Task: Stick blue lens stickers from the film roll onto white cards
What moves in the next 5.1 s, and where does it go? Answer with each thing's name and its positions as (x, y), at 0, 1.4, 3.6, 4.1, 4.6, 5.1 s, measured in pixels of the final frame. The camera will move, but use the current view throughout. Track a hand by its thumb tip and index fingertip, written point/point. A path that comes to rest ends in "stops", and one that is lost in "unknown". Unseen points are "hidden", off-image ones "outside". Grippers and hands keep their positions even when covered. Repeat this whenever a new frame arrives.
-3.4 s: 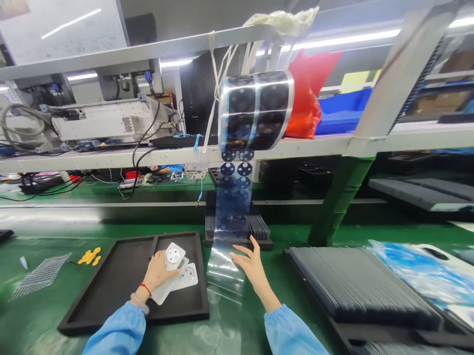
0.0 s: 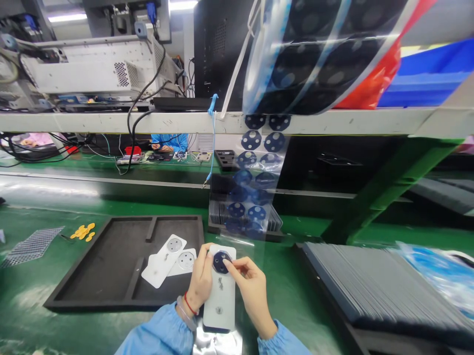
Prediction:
white card with round camera area: (220, 288) (238, 288) hidden hidden (271, 291) (271, 291)
white card with round camera area: (163, 261) (163, 261) hidden hidden (205, 274) (213, 279)
round blue lens sticker: (221, 262) (232, 261) hidden hidden (280, 272) (280, 272)
right hand: (226, 262)/(230, 268) (246, 255)/(243, 261) unknown

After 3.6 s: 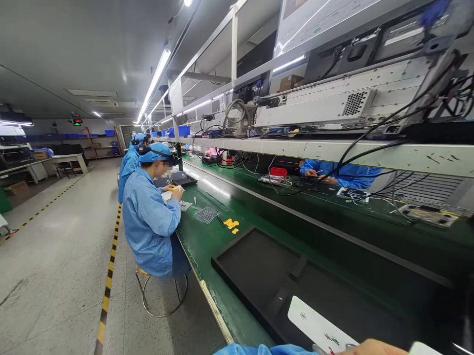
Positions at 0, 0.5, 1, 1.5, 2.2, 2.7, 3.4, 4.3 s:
white card with round camera area: (320, 326) (320, 326) (320, 326) (320, 326) (320, 326) (320, 326) (320, 326) (336, 315)

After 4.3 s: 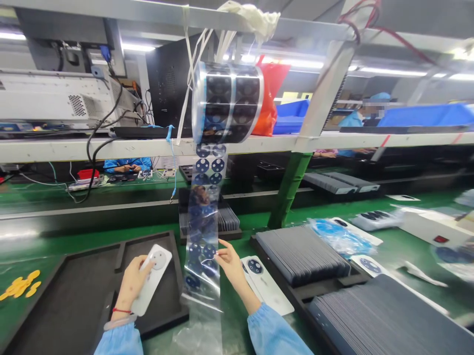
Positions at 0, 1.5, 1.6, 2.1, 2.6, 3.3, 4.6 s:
white card with round camera area: (151, 279) (182, 280) (186, 276) (197, 284) (199, 286) (199, 285) (201, 289)
round blue lens sticker: hidden (203, 285) (202, 267) (196, 263) (197, 262) (197, 262) (200, 265)
clear film strip with blue stickers: (204, 219) (203, 202) stops
left hand: (154, 261)/(150, 261) (179, 257)/(174, 255) (180, 258)/(173, 258) (187, 263)/(188, 258) (187, 264)/(188, 259) (188, 264)/(189, 259) (201, 272)/(191, 264)
right hand: (216, 255)/(220, 241) (200, 283)/(205, 281) (200, 266)/(205, 267) (195, 260)/(199, 263) (197, 259)/(201, 264) (197, 259)/(202, 264) (205, 254)/(205, 256)

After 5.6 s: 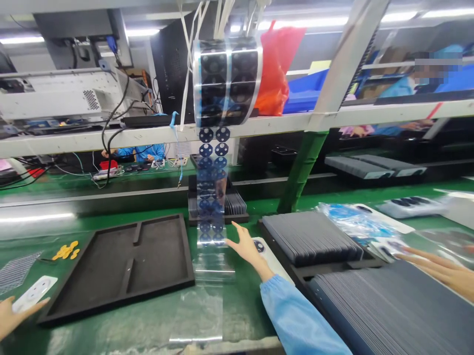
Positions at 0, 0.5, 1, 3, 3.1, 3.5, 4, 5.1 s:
white card with round camera area: hidden hidden (149, 259) hidden (193, 242) (205, 254) stops
round blue lens sticker: hidden hidden hidden hidden (216, 247) (208, 237) (212, 241) (213, 241)
clear film strip with blue stickers: (211, 195) (216, 197) (208, 207) (210, 187) stops
right hand: (228, 238)/(233, 223) (221, 233)/(229, 219) (216, 234)/(215, 225) (217, 269)/(220, 264) (219, 249)/(223, 246) (210, 235)/(214, 238) (214, 241)/(218, 243) (215, 242)/(219, 243)

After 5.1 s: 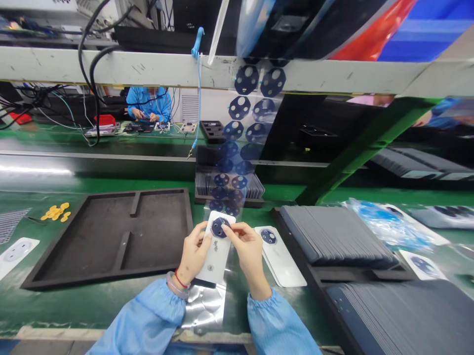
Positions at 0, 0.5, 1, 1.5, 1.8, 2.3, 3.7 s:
white card with round camera area: (216, 248) (215, 248) (214, 248) (214, 254) (214, 260) (232, 267) (261, 254)
round blue lens sticker: (220, 227) (220, 227) (220, 227) (216, 231) (216, 235) (231, 243) (250, 232)
clear film strip with blue stickers: (238, 156) (238, 156) (238, 156) (238, 156) (238, 156) (238, 156) (239, 180)
left hand: (212, 234)/(210, 225) (212, 233)/(210, 225) (212, 233)/(211, 224) (214, 235)/(212, 233) (211, 233)/(210, 237) (226, 243)/(215, 233) (216, 232)/(211, 228)
right hand: (223, 228)/(227, 229) (223, 228)/(227, 229) (222, 229)/(226, 229) (217, 228)/(242, 209) (223, 225)/(220, 216) (237, 257)/(250, 227) (246, 252)/(260, 225)

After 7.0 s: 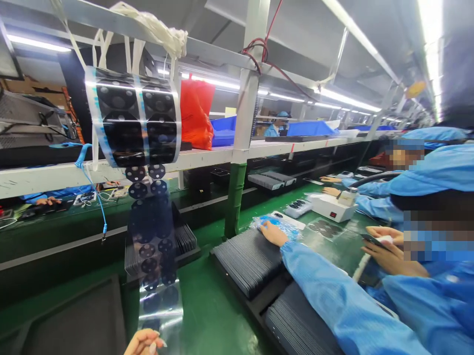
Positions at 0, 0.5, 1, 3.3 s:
clear film strip with blue stickers: hidden (154, 257) (152, 259) (139, 289)

